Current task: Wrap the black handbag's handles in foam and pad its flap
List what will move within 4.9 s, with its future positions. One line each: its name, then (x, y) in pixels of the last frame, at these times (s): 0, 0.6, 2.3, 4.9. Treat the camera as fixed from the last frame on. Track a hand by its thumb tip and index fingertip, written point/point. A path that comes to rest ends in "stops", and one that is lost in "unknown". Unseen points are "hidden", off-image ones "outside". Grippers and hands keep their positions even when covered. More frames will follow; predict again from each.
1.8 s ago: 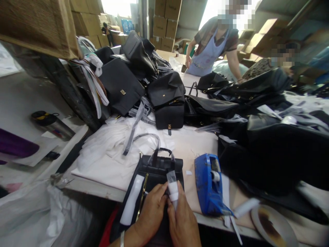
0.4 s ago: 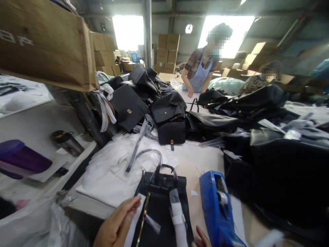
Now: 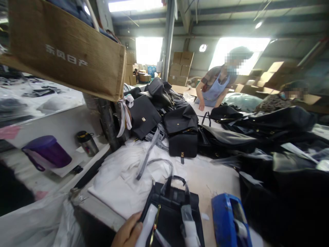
black handbag: (171, 221) (172, 213) stops
plastic-sleeved bag strap: (147, 159) (147, 159) (198, 128) (209, 129)
left hand: (143, 224)/(147, 214) (141, 191)/(147, 185) (210, 140)/(204, 153) (222, 123)/(225, 136)

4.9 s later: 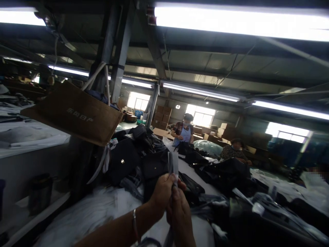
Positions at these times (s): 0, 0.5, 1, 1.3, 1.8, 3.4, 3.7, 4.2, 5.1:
plastic-sleeved bag strap: (173, 175) (175, 154) (170, 148) (160, 166) (177, 192) (176, 160) (169, 160) (168, 180) (197, 187)
left hand: (177, 172)/(180, 181) (170, 106)/(186, 109) (185, 87)/(189, 104) (185, 131)/(180, 142) (203, 157)/(198, 166) (221, 96)/(220, 107) (215, 115)/(218, 123) (223, 130)/(220, 140) (220, 148)/(224, 163)
right hand: (175, 186)/(171, 183) (161, 191)/(159, 187) (145, 221)/(142, 220) (187, 191)/(183, 175) (199, 148)/(198, 152) (240, 103)/(234, 92) (259, 117)/(232, 127) (240, 141)/(229, 134) (226, 163)/(218, 163)

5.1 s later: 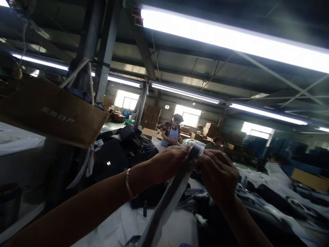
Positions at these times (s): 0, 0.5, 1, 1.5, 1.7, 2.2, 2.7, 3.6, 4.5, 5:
plastic-sleeved bag strap: (177, 182) (180, 185) (176, 177) (185, 181) (185, 180) (189, 176) (193, 181) (195, 179) (177, 189) (175, 193)
left hand: (195, 146)/(198, 159) (190, 157)/(199, 166) (188, 159)/(196, 161) (191, 169)/(199, 167) (190, 166)/(197, 168) (192, 162)/(195, 158) (194, 176)/(200, 165) (193, 174)/(203, 174) unknown
right hand: (201, 159)/(195, 159) (198, 171)/(193, 171) (209, 177)/(203, 165) (194, 171)/(193, 158) (193, 172)/(188, 161) (194, 169)/(191, 163) (196, 181)/(195, 175) (197, 174)/(197, 168) (180, 179)/(184, 177) (178, 182)/(181, 178)

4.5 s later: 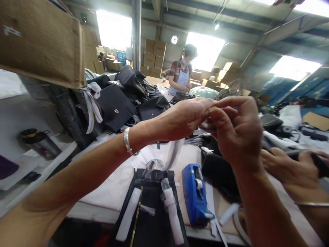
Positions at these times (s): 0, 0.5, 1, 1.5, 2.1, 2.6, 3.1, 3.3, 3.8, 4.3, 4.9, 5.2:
plastic-sleeved bag strap: (207, 123) (201, 130) (194, 129) (196, 127) (183, 143) (179, 144) (173, 146) (165, 152) (161, 153) (155, 158) (152, 165) (150, 164)
right hand: (216, 110)/(220, 108) (207, 116)/(209, 112) (201, 119)/(201, 117) (204, 125)/(205, 123) (181, 137)/(185, 132) (176, 141)/(177, 133) (170, 144)/(172, 139) (167, 147)/(171, 144) (157, 148)/(164, 146) (155, 154)/(159, 146) (152, 162)/(156, 153) (148, 166)/(154, 154)

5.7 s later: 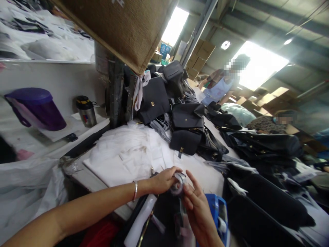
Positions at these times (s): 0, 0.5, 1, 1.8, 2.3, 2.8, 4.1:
plastic-sleeved bag strap: (178, 184) (175, 187) (167, 195) (162, 207) (161, 208) (160, 208) (162, 203)
white foam sleeve: (141, 220) (141, 220) (141, 222) (144, 232) (147, 234) stops
left hand: (179, 180)/(183, 176) (175, 184)/(179, 183) (147, 210)/(145, 204) (146, 230)/(148, 214) (150, 231)/(151, 216) (155, 226)/(151, 217) (157, 230)/(156, 220)
right hand: (185, 185)/(186, 173) (178, 186)/(178, 177) (169, 198)/(174, 187) (161, 221)/(164, 210) (153, 228)/(155, 220) (149, 230)/(151, 224) (148, 236)/(147, 231)

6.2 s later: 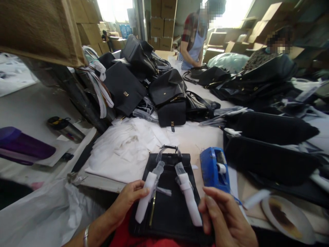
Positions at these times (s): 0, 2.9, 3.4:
roll of tape: (287, 220) (287, 220) (284, 196)
right hand: (208, 201)/(206, 192) (251, 206)/(246, 198) (305, 216)/(294, 221)

